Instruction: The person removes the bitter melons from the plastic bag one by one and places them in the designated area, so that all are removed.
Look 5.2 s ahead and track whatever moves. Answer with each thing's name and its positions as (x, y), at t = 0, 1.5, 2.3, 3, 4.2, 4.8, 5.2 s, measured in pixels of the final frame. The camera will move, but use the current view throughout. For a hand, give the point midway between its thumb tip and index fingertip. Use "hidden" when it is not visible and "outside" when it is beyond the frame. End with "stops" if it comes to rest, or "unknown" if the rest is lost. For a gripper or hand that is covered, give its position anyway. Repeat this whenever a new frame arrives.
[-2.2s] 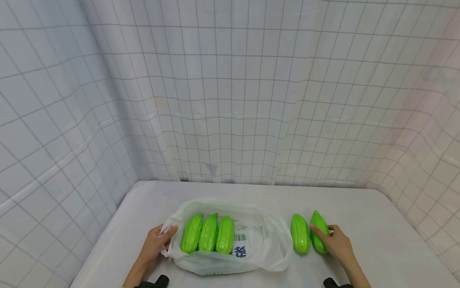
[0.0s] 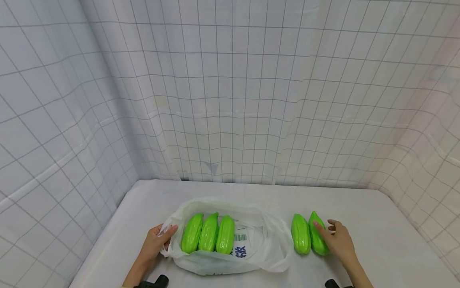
right hand: (314, 221) (296, 207) (275, 207) (256, 209) (233, 222) (225, 225) (221, 227)

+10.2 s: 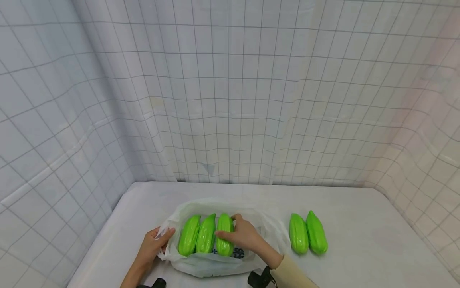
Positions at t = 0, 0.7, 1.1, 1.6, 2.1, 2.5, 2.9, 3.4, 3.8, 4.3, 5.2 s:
green bitter melon: (224, 234) (225, 236) (225, 235) (229, 231) (235, 226) (243, 223) (249, 220) (259, 218) (266, 217) (273, 217) (286, 214)
right hand: (217, 225) (216, 226) (218, 224) (222, 218) (228, 214) (236, 212) (242, 210) (252, 207) (260, 208) (266, 209) (280, 205)

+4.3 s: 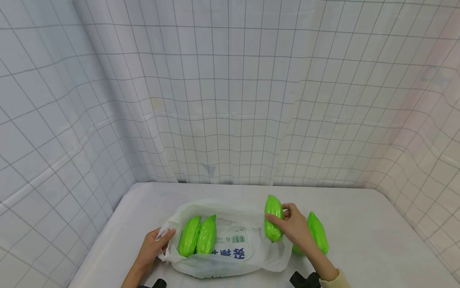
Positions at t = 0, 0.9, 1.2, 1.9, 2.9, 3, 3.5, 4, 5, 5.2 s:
green bitter melon: (273, 218) (286, 214) (293, 213) (306, 212) (323, 217) (325, 218) (328, 221) (331, 226) (330, 229) (330, 230)
right hand: (266, 210) (280, 206) (287, 204) (300, 204) (317, 211) (319, 211) (323, 214) (327, 219) (325, 222) (325, 223)

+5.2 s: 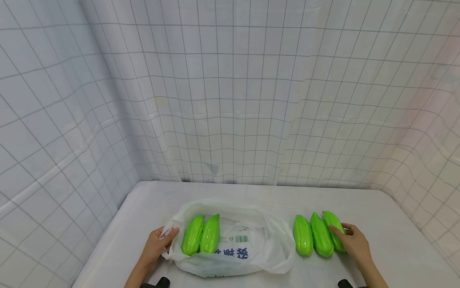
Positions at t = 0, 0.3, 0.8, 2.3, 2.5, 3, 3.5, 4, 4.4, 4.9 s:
right hand: (329, 224) (329, 224) (329, 225) (335, 212) (333, 209) (319, 201) (303, 202) (291, 202) (279, 202) (260, 202)

